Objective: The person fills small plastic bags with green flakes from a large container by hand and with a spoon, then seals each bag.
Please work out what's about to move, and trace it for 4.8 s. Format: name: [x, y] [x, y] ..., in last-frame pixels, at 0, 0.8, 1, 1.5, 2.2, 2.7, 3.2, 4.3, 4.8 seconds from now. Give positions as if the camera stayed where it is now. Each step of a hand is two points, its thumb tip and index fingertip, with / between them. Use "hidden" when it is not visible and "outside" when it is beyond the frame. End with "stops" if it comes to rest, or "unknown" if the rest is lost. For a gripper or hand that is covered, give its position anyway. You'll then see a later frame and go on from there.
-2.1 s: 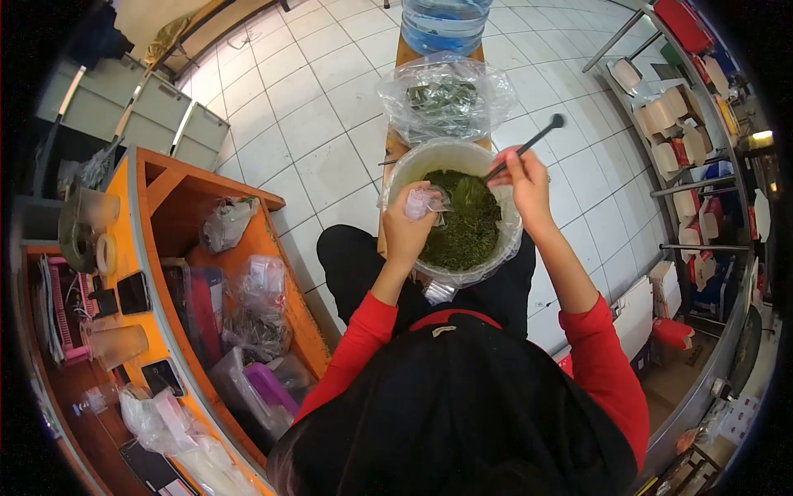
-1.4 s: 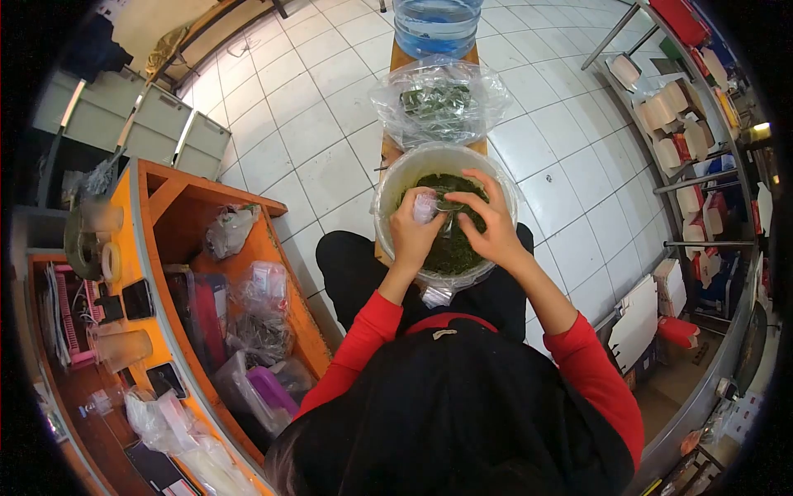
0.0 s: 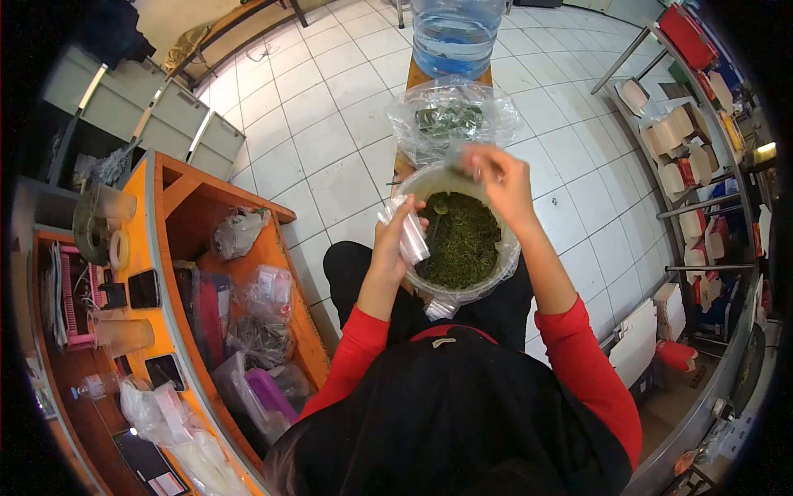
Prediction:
black long-handled spoon: [432, 238] hidden hidden hidden hidden hidden hidden [430, 221] [443, 224]
bundle of empty small zip bags: [406, 229] [421, 223] [416, 223] [411, 223] [432, 228] [433, 228] [435, 228] [328, 231] [362, 224]
small clear zip bag: hidden hidden hidden [436, 212] [455, 206] [450, 212] [457, 220] [352, 221] [380, 215]
left hand: [412, 201]/[415, 197] [435, 211]/[428, 198] [430, 213]/[421, 202] [430, 218]/[422, 204] [461, 224]/[456, 222] [458, 232]/[454, 231] [449, 235]/[442, 229] [363, 216]/[342, 205] [390, 219]/[378, 206]
right hand: [467, 165]/[468, 145] [449, 214]/[451, 204] [437, 234]/[442, 220] [449, 225]/[449, 219] [456, 232]/[468, 231] [454, 244]/[465, 242] [470, 228]/[475, 231] [432, 226]/[431, 223] [437, 229]/[437, 242]

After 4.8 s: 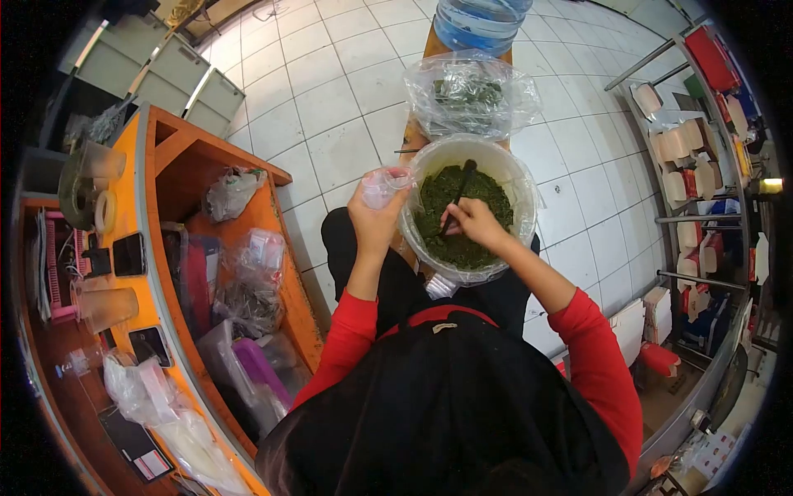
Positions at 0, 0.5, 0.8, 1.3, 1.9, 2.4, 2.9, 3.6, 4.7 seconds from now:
black long-handled spoon: [457, 198] [551, 159] [523, 208] hidden hidden hidden hidden hidden hidden
bundle of empty small zip bags: [375, 191] [432, 186] [446, 186] [441, 190] [445, 192] [435, 185] [430, 189] [431, 197] [441, 206]
small clear zip bag: [396, 182] [456, 187] [468, 195] [464, 192] [472, 182] [474, 189] [469, 191] hidden hidden
left hand: [407, 188]/[396, 172] [454, 190]/[447, 177] [469, 195]/[459, 181] [464, 197]/[453, 178] [453, 197]/[447, 180] [470, 182]/[465, 180] [464, 186]/[459, 182] [450, 184]/[444, 174] [472, 211]/[459, 205]
right hand: [451, 203]/[449, 217] [553, 152]/[537, 152] [514, 193]/[513, 177] [479, 198]/[482, 189] [492, 189]/[499, 190] [490, 189]/[491, 189] [479, 185]/[479, 183] [466, 189]/[462, 183] [466, 214]/[473, 211]

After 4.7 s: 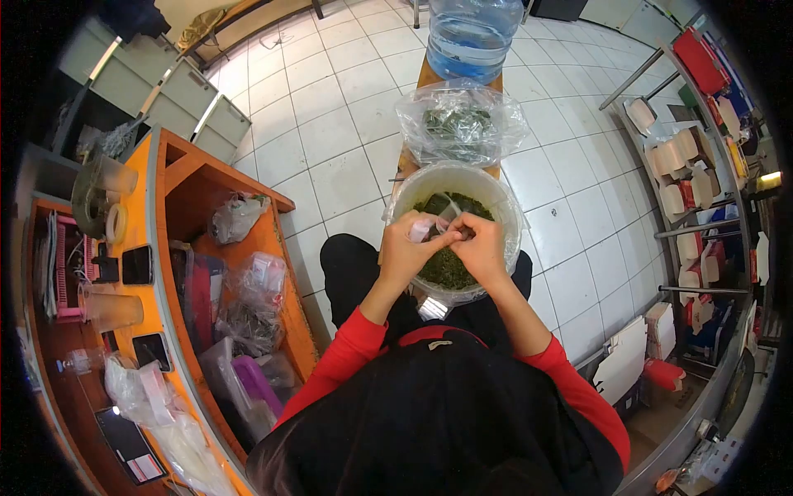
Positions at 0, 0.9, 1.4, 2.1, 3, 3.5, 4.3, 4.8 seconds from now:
black long-handled spoon: hidden hidden [436, 241] [424, 235] [481, 216] [465, 229] [445, 245] [445, 245]
bundle of empty small zip bags: [423, 229] [414, 217] [364, 205] [338, 208] [422, 214] [431, 219] [407, 212] [409, 217]
small clear zip bag: [449, 212] [443, 221] [384, 198] [359, 202] [440, 215] [447, 223] [452, 209] [451, 214]
left hand: [451, 233]/[440, 228] [435, 224]/[430, 216] [404, 201]/[389, 179] [375, 200]/[352, 184] [448, 222]/[431, 198] [451, 227]/[435, 205] [434, 208]/[433, 206] [440, 210]/[439, 207]
right hand: [448, 237]/[454, 233] [463, 222]/[472, 231] [435, 204]/[433, 200] [426, 236]/[426, 234] [485, 207]/[482, 200] [464, 230]/[457, 216] [474, 209]/[483, 203] [463, 208]/[466, 206]

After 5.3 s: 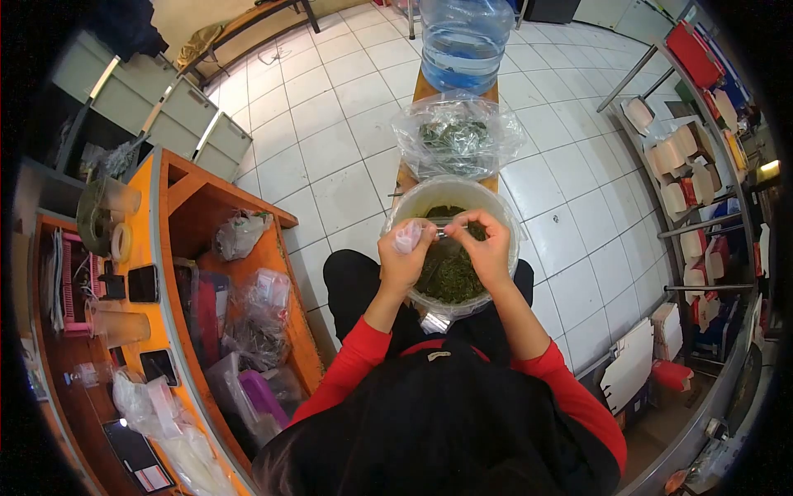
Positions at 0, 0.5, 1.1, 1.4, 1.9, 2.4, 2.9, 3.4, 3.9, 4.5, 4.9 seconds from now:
black long-handled spoon: [442, 261] [442, 261] [442, 261] [442, 261] [442, 261] [442, 261] [442, 261] [442, 261] [442, 261] [451, 243] [476, 243]
bundle of empty small zip bags: [408, 237] [410, 228] [424, 231] [424, 229] [408, 233] [380, 250] [429, 258] [403, 227] [376, 233] [342, 236] [384, 234]
small clear zip bag: [441, 233] [466, 194] hidden hidden hidden hidden hidden hidden hidden hidden hidden
small clear zip bag: hidden hidden hidden [448, 223] [445, 233] [447, 229] [435, 235] [435, 231] [395, 222] [357, 225] [403, 229]
left hand: [434, 229]/[432, 225] [421, 213]/[423, 205] [432, 219]/[433, 209] [448, 230]/[439, 208] [436, 233]/[425, 226] [397, 223]/[385, 244] [437, 263]/[430, 261] [428, 236]/[422, 220] [404, 233]/[389, 205] [372, 230]/[351, 210] [410, 238]/[397, 216]
right hand: [447, 229]/[455, 227] [477, 171]/[472, 166] [446, 222]/[449, 221] [460, 218]/[458, 210] [446, 245]/[447, 227] [461, 245]/[469, 247] [444, 262]/[450, 261] [453, 235]/[462, 240] [430, 228]/[428, 228] [447, 255]/[444, 253] [465, 257]/[461, 265]

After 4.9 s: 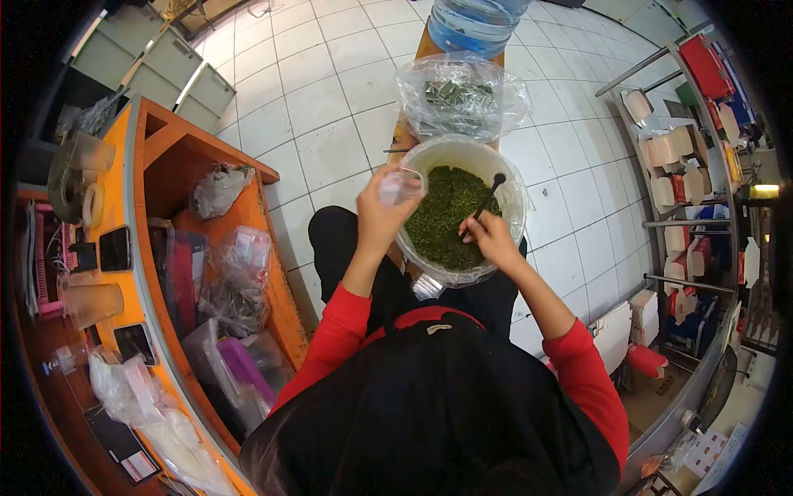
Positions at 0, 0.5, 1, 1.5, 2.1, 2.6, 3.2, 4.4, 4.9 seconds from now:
black long-handled spoon: [482, 207] [508, 195] hidden hidden hidden hidden [455, 232] [455, 232] hidden
bundle of empty small zip bags: [390, 190] [434, 193] [437, 194] [410, 179] [394, 171] [386, 182] [368, 239] [410, 199] [420, 208]
small clear zip bag: [411, 185] [455, 190] [459, 194] [429, 160] [425, 172] [432, 198] [569, 93] hidden hidden
left hand: [419, 196]/[406, 171] [461, 205]/[450, 181] [461, 202]/[445, 175] [436, 157]/[427, 138] [423, 169]/[420, 155] [421, 175]/[412, 163] [366, 216]/[374, 207] [428, 193]/[424, 178] [452, 207]/[445, 201]
right hand: [470, 221]/[465, 229] [508, 190]/[510, 183] [480, 208]/[477, 186] [430, 132]/[420, 127] [441, 178]/[442, 170] [453, 198]/[458, 191] [567, 125]/[570, 107] [450, 210]/[447, 199] [457, 221]/[465, 218]

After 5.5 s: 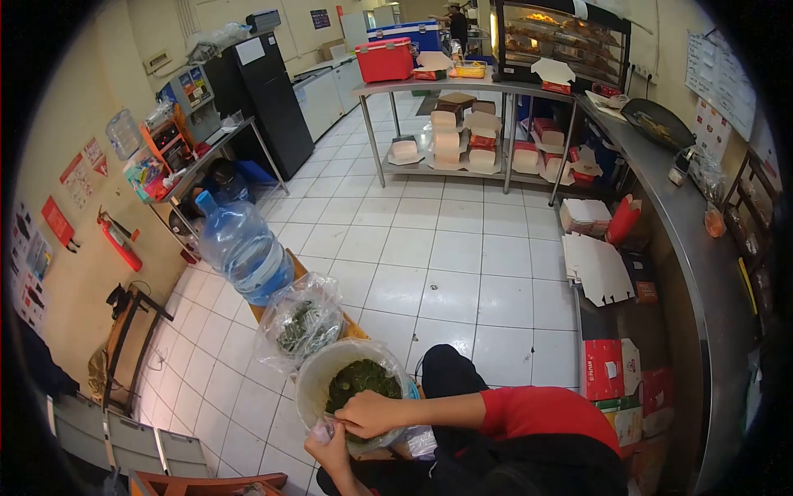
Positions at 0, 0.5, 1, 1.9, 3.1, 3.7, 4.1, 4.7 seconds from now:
bundle of empty small zip bags: [323, 432] [305, 432] [319, 445] [288, 459] [330, 409] [310, 428] stops
small clear zip bag: [329, 415] [328, 419] [322, 425] [293, 446] [335, 397] [328, 407] [326, 408] [314, 390]
left hand: [336, 422]/[334, 422] [321, 419]/[316, 421] [334, 423]/[310, 415] [300, 435]/[283, 434] [343, 398]/[322, 398] [319, 412]/[315, 409] [318, 412]/[320, 411] [324, 413]/[315, 407]
right hand: [346, 423]/[351, 418] [341, 414]/[349, 407] [340, 400]/[346, 406] [360, 411]/[366, 413] [347, 395]/[326, 389] [331, 396]/[325, 388] [330, 401]/[331, 396] [319, 370]/[314, 371]

